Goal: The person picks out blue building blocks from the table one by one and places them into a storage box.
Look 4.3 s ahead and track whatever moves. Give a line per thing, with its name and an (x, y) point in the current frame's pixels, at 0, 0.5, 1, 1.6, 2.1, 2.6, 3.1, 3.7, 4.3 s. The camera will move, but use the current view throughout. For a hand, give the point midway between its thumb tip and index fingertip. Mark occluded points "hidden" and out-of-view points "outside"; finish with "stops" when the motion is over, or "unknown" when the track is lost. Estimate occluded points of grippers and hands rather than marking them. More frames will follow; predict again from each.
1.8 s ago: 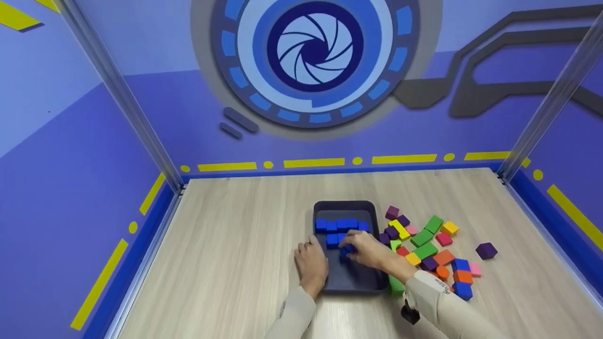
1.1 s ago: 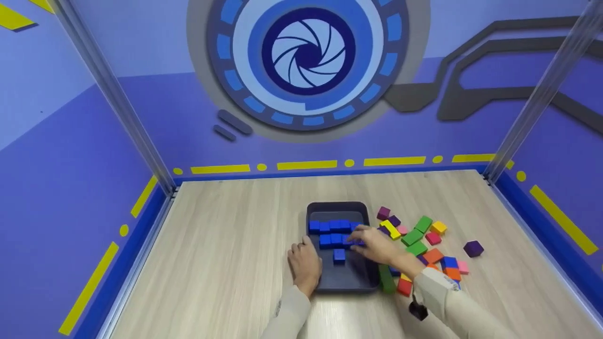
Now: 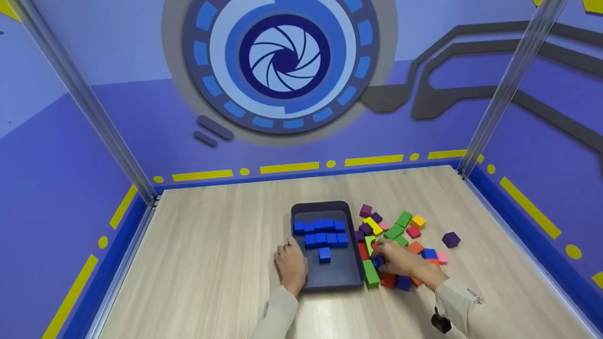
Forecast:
blue cube block: (378, 262) (378, 263) (378, 261) (347, 245) (332, 251) stops
blue cube block: (430, 254) (430, 254) (430, 254) (430, 254) (430, 254) (430, 254) (428, 252) (427, 250) (380, 239)
right hand: (377, 265) (376, 267) (379, 263) (349, 247) (334, 253) (359, 247) (426, 254) (425, 250) (380, 242)

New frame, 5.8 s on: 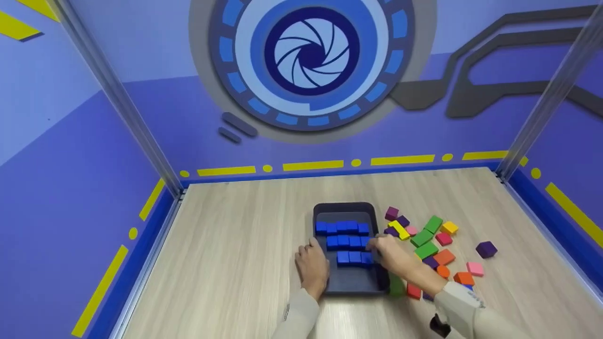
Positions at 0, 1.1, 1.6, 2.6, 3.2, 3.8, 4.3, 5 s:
blue cube block: (428, 296) (428, 296) (430, 291) (357, 277) stops
blue cube block: (468, 288) (468, 288) (468, 288) (468, 288) (468, 288) (465, 295) (459, 302) (405, 269)

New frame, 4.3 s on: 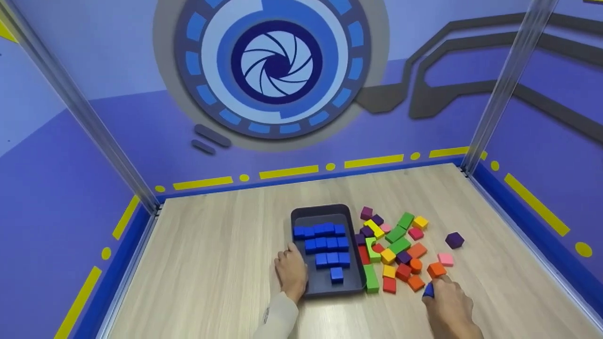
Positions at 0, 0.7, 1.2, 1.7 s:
blue cube block: (430, 290) (377, 263) (346, 266) (348, 268)
right hand: (429, 297) (378, 265) (347, 270) (350, 269)

